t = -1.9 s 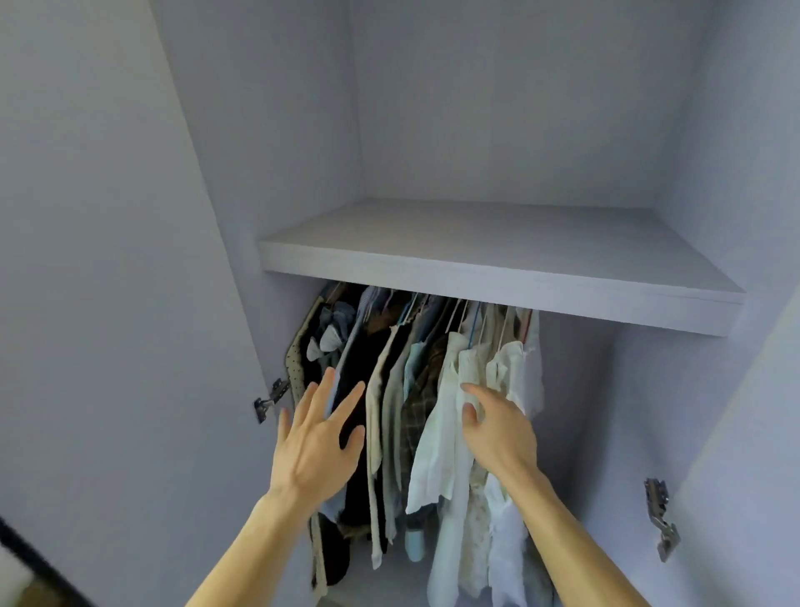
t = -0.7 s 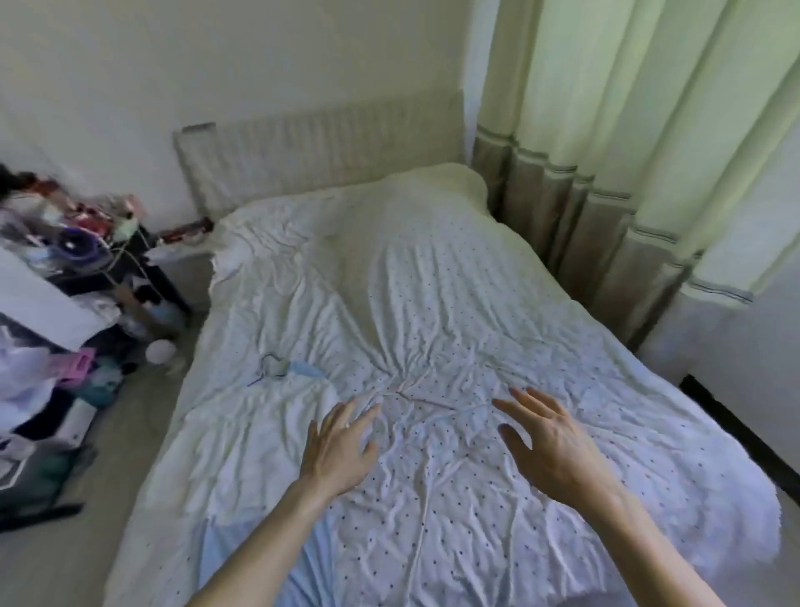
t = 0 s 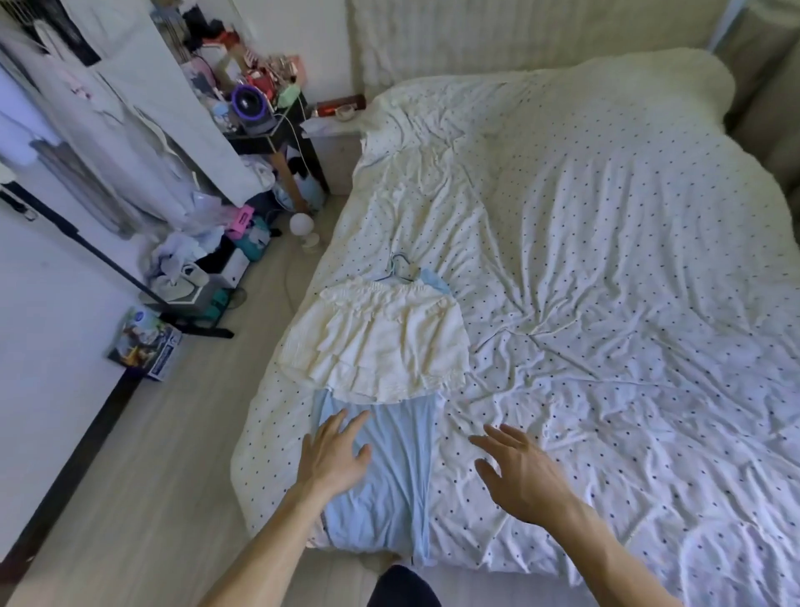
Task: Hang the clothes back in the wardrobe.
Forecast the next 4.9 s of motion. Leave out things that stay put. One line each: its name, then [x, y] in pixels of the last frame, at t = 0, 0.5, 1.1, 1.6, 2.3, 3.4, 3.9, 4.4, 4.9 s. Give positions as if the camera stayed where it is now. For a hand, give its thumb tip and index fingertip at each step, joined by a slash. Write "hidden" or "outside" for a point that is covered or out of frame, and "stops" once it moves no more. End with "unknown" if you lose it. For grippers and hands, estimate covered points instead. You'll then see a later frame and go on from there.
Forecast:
cream ruffled blouse on hanger: [378, 340] [378, 340] [379, 344] [375, 337] [509, 417] hidden hidden hidden hidden
left hand: [370, 439]/[365, 406] [345, 324]/[346, 311] [347, 293]/[346, 283] [343, 316]/[351, 313] [508, 493]/[528, 473] unknown
right hand: [477, 455]/[469, 427] [406, 347]/[412, 340] [395, 347]/[402, 329] [375, 321]/[385, 329] [557, 460]/[560, 467] unknown

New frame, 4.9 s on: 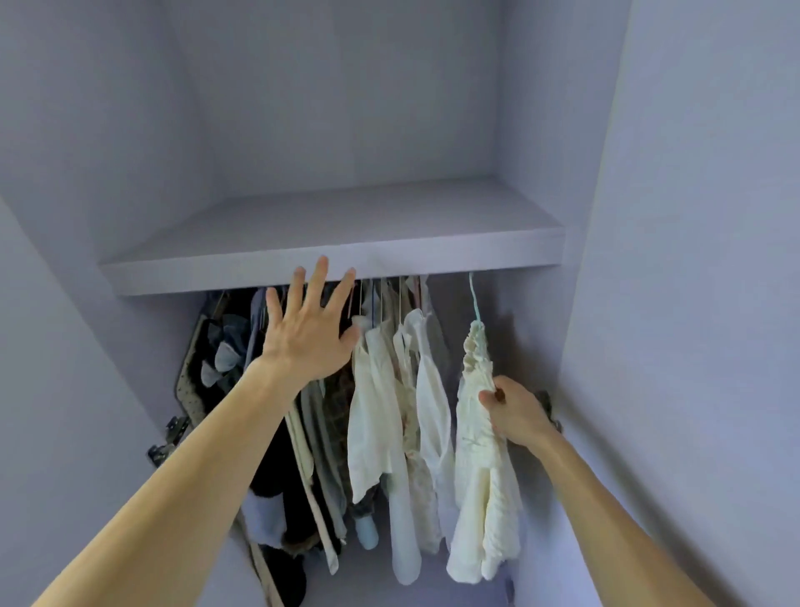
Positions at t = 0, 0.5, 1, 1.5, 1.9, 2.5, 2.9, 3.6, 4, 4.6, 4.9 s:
cream ruffled blouse on hanger: [481, 463] [460, 380] [450, 388] [455, 399] stops
left hand: [360, 321]/[348, 263] [360, 266]/[333, 225] [352, 278]/[332, 236] outside unknown
right hand: [484, 392]/[492, 403] [452, 323]/[456, 325] [439, 366]/[448, 342] outside unknown

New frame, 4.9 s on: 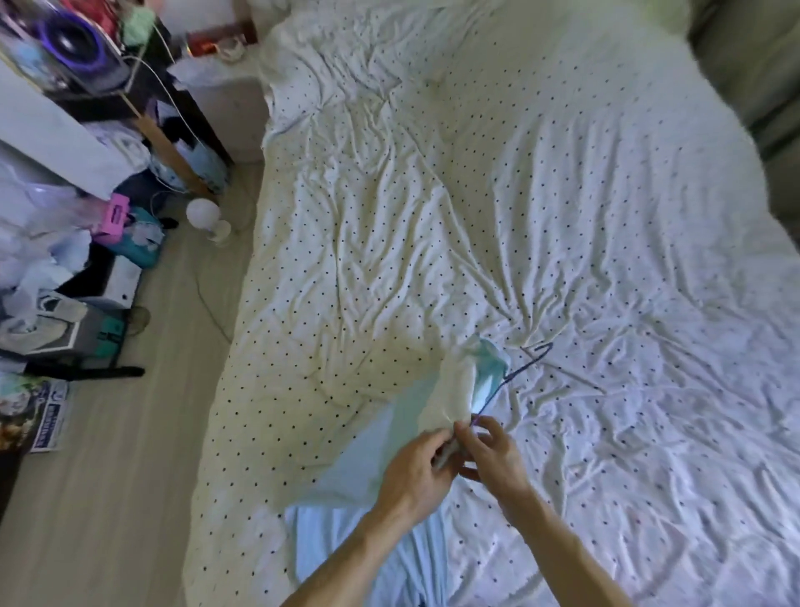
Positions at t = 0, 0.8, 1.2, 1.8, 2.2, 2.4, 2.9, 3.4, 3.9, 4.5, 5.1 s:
light blue dress on purple hanger: [381, 488] outside outside hidden hidden hidden hidden hidden hidden hidden hidden

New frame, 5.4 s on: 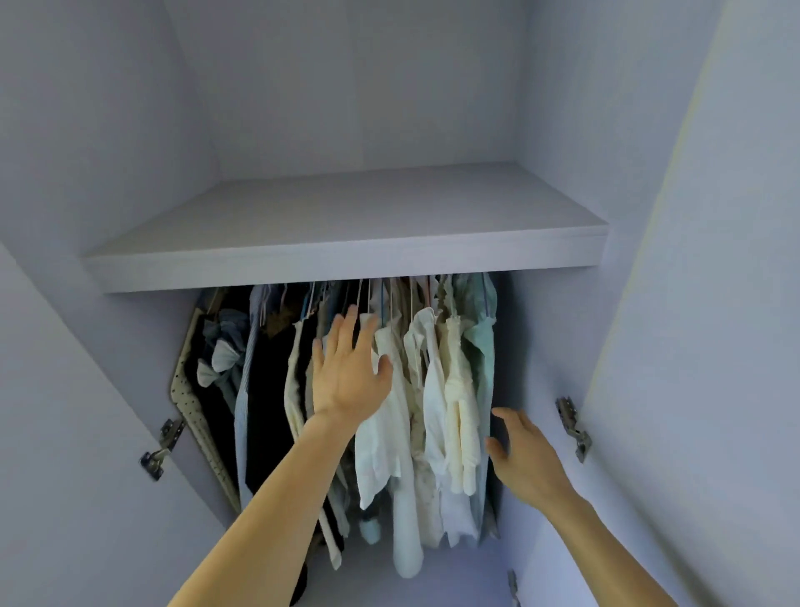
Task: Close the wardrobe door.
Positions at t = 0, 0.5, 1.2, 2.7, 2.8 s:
right wardrobe door: [712, 363] [712, 363] [602, 389] [466, 254] [472, 248]
left hand: [385, 355]/[370, 308] outside outside [352, 407]/[359, 402] [353, 389]/[361, 402]
right hand: [490, 438]/[492, 409] outside outside [408, 387]/[398, 345] [405, 375]/[396, 335]

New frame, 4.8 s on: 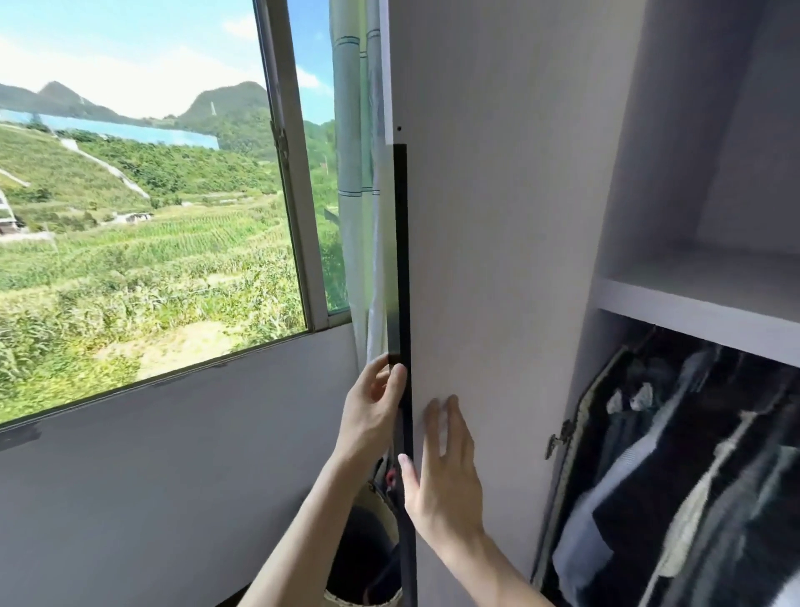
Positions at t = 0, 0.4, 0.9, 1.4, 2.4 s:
left wardrobe door: [494, 275] [533, 360] [778, 356] [777, 258] outside
left hand: [406, 369]/[405, 356] [487, 425]/[476, 408] outside outside outside
right hand: [401, 460]/[433, 408] [477, 516]/[498, 459] outside outside outside

